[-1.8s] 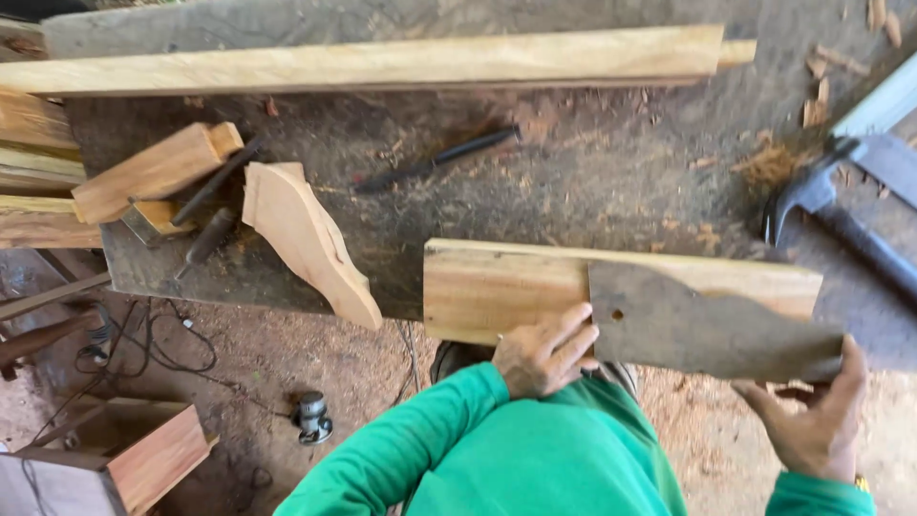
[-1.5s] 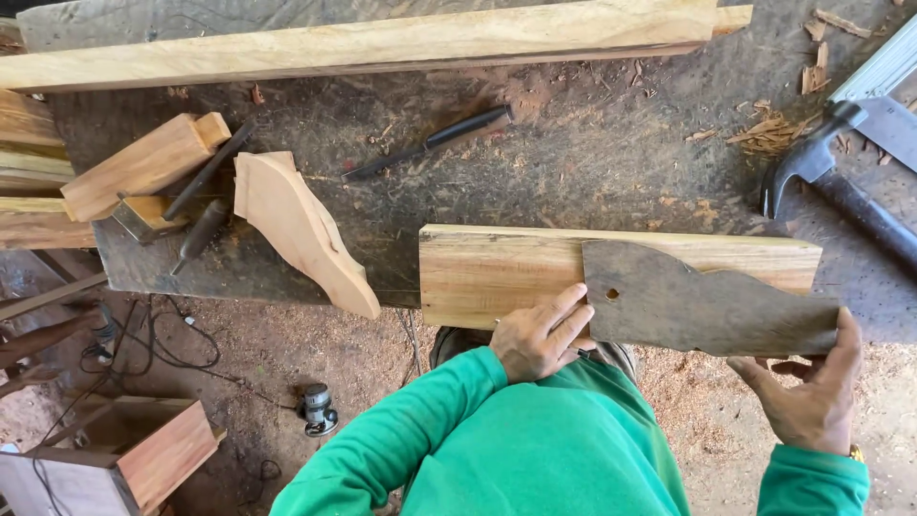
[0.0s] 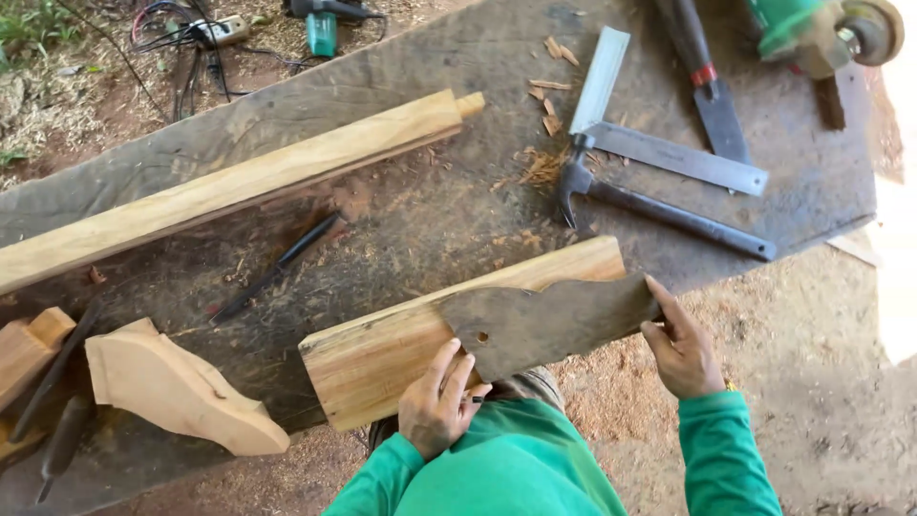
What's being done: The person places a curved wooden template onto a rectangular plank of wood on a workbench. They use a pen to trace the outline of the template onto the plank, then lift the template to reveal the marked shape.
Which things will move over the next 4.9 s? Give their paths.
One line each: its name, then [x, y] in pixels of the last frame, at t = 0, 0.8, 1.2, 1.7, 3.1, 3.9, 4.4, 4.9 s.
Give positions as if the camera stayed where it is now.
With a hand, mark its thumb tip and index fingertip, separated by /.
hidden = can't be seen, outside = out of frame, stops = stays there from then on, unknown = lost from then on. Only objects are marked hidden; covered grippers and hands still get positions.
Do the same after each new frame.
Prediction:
dark curved wooden template: [547, 324] [547, 317] [549, 313] hidden [577, 291] [523, 410] [396, 388] [418, 344]
small dark pen: [474, 398] [475, 391] [474, 387] hidden [466, 396] [352, 475] [275, 473] [311, 381]
left hand: [483, 386]/[467, 357] [485, 379]/[470, 351] [484, 376]/[470, 347] [450, 410]/[438, 394] [465, 387]/[471, 357] outside/[404, 423] [313, 486]/[318, 439] [329, 385]/[321, 372]

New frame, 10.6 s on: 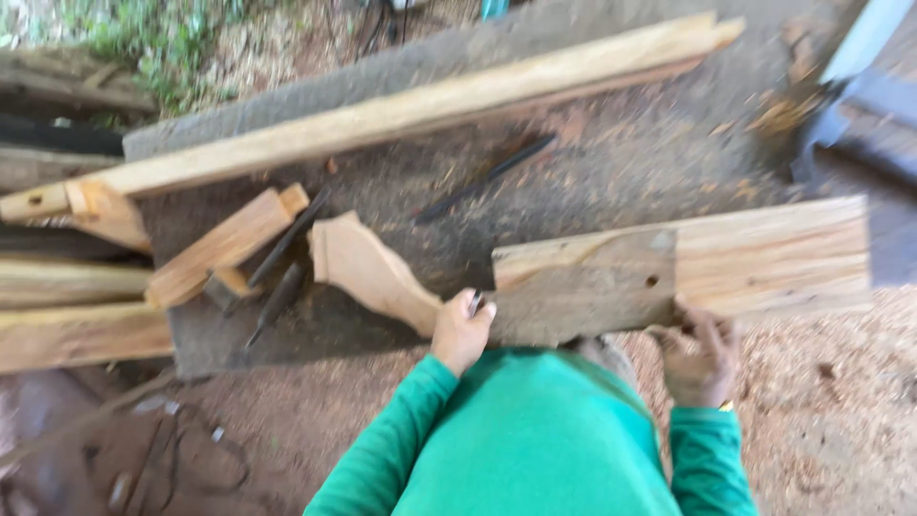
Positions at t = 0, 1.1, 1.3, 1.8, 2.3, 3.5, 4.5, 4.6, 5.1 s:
dark curved wooden template: [587, 294] [597, 309] [601, 308] [593, 297] [591, 294] [614, 301] [594, 299] stops
small dark pen: [474, 302] [483, 319] [484, 317] [477, 308] [474, 302] [514, 330] [498, 328] stops
left hand: [488, 310]/[482, 309] [494, 324]/[492, 321] [496, 322]/[493, 321] [490, 316]/[488, 314] [488, 312]/[488, 311] [522, 348]/[496, 291] [506, 347]/[497, 292] stops
right hand: [649, 331]/[678, 300] [667, 348]/[688, 322] [670, 345]/[692, 320] [661, 331]/[685, 304] [659, 326]/[684, 298] [663, 335]/[681, 307] stops

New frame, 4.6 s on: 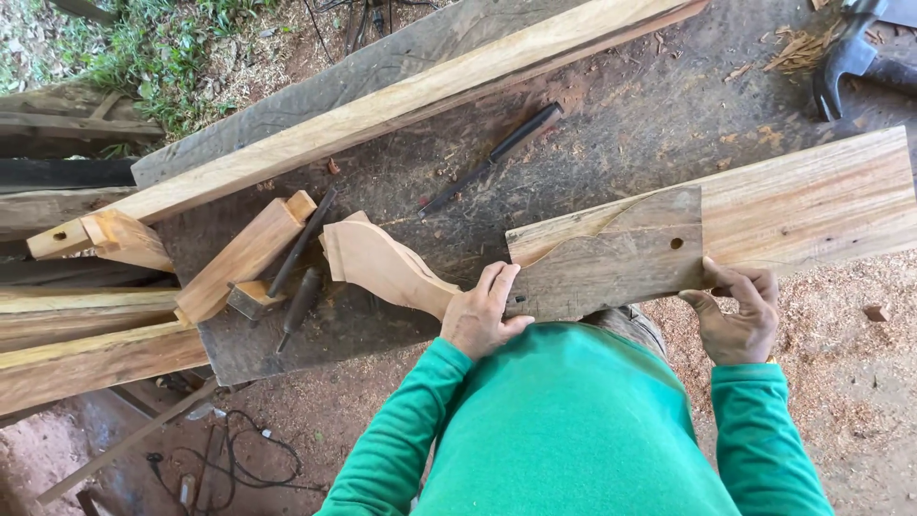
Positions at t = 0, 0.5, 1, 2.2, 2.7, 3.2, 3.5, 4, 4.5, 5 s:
dark curved wooden template: [613, 261] [612, 259] [611, 253] [629, 270] [632, 266] [631, 257] [625, 257] [602, 254] stops
small dark pen: [517, 298] [517, 296] [518, 293] [534, 307] [538, 306] [529, 299] [527, 297] [511, 288] [506, 294] [503, 291]
right hand: [681, 293]/[707, 263] [680, 290]/[705, 259] [679, 281]/[705, 252] [645, 301]/[667, 241] [640, 294]/[672, 232] [696, 259]/[668, 223] [698, 258]/[677, 230] [710, 241]/[674, 234] [709, 270]/[687, 232] [701, 273]/[689, 233]

